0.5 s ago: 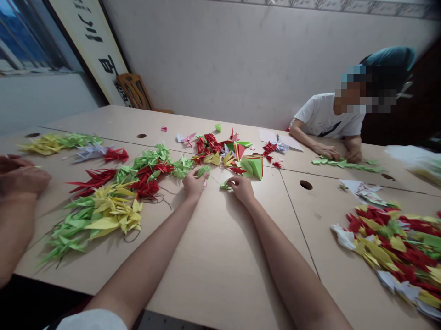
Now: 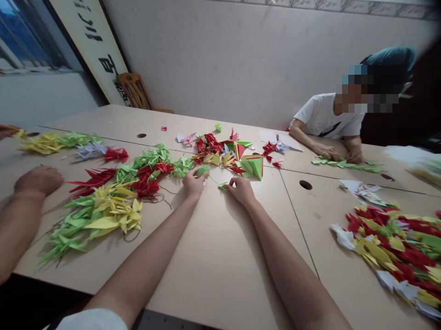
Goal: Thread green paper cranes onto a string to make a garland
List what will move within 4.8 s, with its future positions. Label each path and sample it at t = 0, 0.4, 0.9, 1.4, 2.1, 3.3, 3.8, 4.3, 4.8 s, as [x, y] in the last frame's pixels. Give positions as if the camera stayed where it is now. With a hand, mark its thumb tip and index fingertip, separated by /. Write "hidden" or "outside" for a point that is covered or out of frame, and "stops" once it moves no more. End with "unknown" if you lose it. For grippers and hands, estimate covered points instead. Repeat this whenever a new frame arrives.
stack of green paper cranes: [203, 171] [203, 170] [205, 172] [206, 170] [206, 172] [212, 174] stops
single green paper crane: [223, 186] [218, 189] [226, 177] [233, 173] [222, 179] [221, 183] [222, 182] [223, 182] [220, 183]
left hand: [208, 173]/[202, 167] [208, 173]/[202, 167] [211, 174]/[205, 169] [211, 173]/[206, 169] [213, 174]/[208, 170] [216, 177]/[213, 173] [217, 177]/[213, 173] [216, 176]/[212, 172] [219, 178]/[215, 175]
right hand: [225, 185]/[229, 187] [223, 186]/[223, 188] [230, 173]/[232, 180] [237, 171]/[240, 178] [236, 172]/[240, 179] [220, 184]/[223, 185] [219, 182]/[223, 184] [220, 182]/[224, 181] [222, 181]/[221, 180]

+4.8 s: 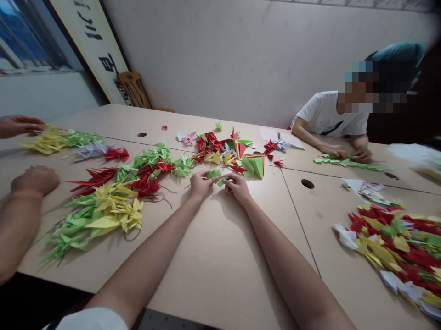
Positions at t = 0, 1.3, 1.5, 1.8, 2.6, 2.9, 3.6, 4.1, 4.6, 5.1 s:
left hand: [220, 177]/[216, 174] [216, 173]/[210, 169] [215, 173]/[210, 170] [216, 173]/[210, 170] [214, 172]/[209, 168] [216, 173]/[210, 169] [218, 179]/[214, 173] [223, 177]/[220, 174] [225, 181]/[223, 174] [223, 179]/[215, 173]

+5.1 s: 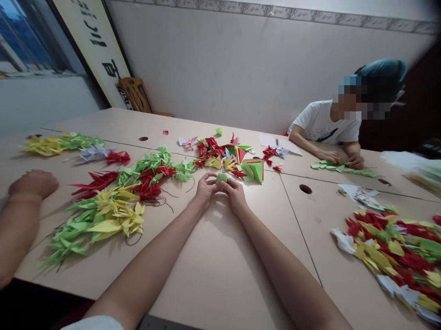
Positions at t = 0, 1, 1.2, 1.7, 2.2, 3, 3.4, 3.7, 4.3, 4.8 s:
stack of green paper cranes: [221, 178] [295, 164] [299, 167] [296, 167] stops
left hand: [224, 184]/[216, 178] [227, 182]/[224, 181] [227, 184]/[224, 183] [228, 184]/[225, 184] [226, 187]/[225, 186] [187, 172]/[193, 171] [191, 174]/[193, 178] [192, 170]/[191, 171] [183, 175]/[184, 173] [190, 177]/[189, 167]
right hand: [221, 183]/[219, 178] [291, 165]/[293, 168] [296, 169]/[300, 170] unknown

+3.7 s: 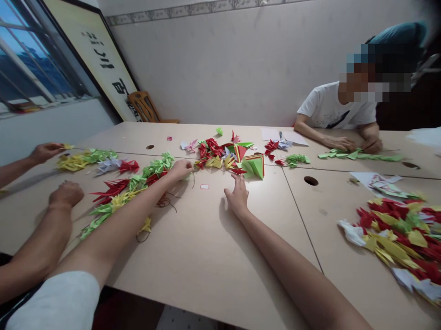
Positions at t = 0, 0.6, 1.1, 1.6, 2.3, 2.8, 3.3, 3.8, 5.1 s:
string of green paper cranes: [188, 176] [187, 177] [189, 174] [187, 175] [181, 176] [184, 176] [195, 180] [203, 187] [196, 180]
left hand: [192, 171]/[192, 173] [183, 177]/[185, 175] [191, 178]/[190, 169] [191, 172]/[186, 174] [190, 167]/[185, 167] [202, 161]/[205, 157] [205, 197]/[209, 187] [187, 180]/[191, 176] [179, 161]/[178, 160]
right hand: [228, 190]/[231, 176] [227, 190]/[228, 178] [227, 190]/[227, 178] [226, 190]/[226, 179] [226, 190]/[225, 180] stops

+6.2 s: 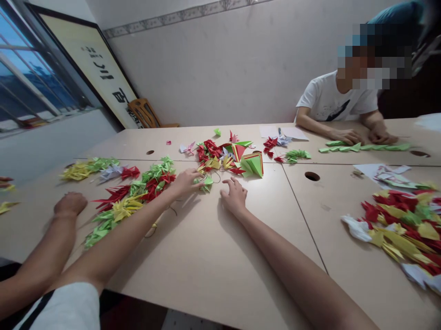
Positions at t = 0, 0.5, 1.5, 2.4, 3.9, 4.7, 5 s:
string of green paper cranes: [203, 183] [192, 195] [184, 176] [230, 202] [233, 189] stops
left hand: [205, 184]/[204, 179] [184, 193]/[191, 196] [193, 160]/[192, 161] [211, 182]/[216, 179] [206, 187]/[211, 181] stops
right hand: [224, 191]/[222, 183] [224, 191]/[222, 184] [226, 185]/[222, 182] [252, 176]/[264, 190] [286, 165]/[294, 163] [270, 184]/[263, 177] [257, 189]/[256, 186]

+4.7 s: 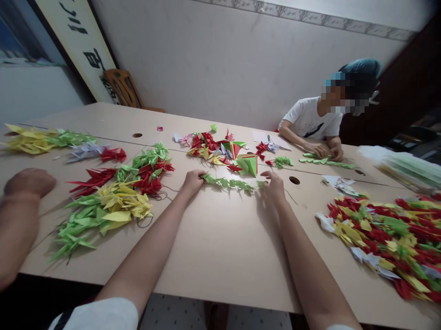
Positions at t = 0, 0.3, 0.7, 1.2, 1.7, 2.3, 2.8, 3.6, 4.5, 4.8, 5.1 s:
string of green paper cranes: [231, 184] [228, 183] [230, 183] [229, 184] [225, 183] [236, 184] [256, 186] [249, 184] stops
left hand: [203, 181]/[208, 176] [203, 181]/[208, 175] [204, 181]/[208, 175] [203, 181]/[208, 175] [203, 181]/[209, 175] [203, 181]/[209, 175] [204, 181]/[210, 175] [207, 179]/[213, 174] [214, 181]/[216, 173] [216, 180]/[213, 173] [214, 175]/[209, 175]
right hand: [264, 183]/[258, 177] [252, 186]/[251, 184] [246, 185]/[245, 182] [241, 183]/[239, 182] [241, 184]/[238, 181] [239, 177]/[236, 176] [229, 178]/[226, 174] [220, 181]/[215, 175] [219, 181]/[218, 180] [216, 176]/[218, 183] [215, 177]/[215, 182]

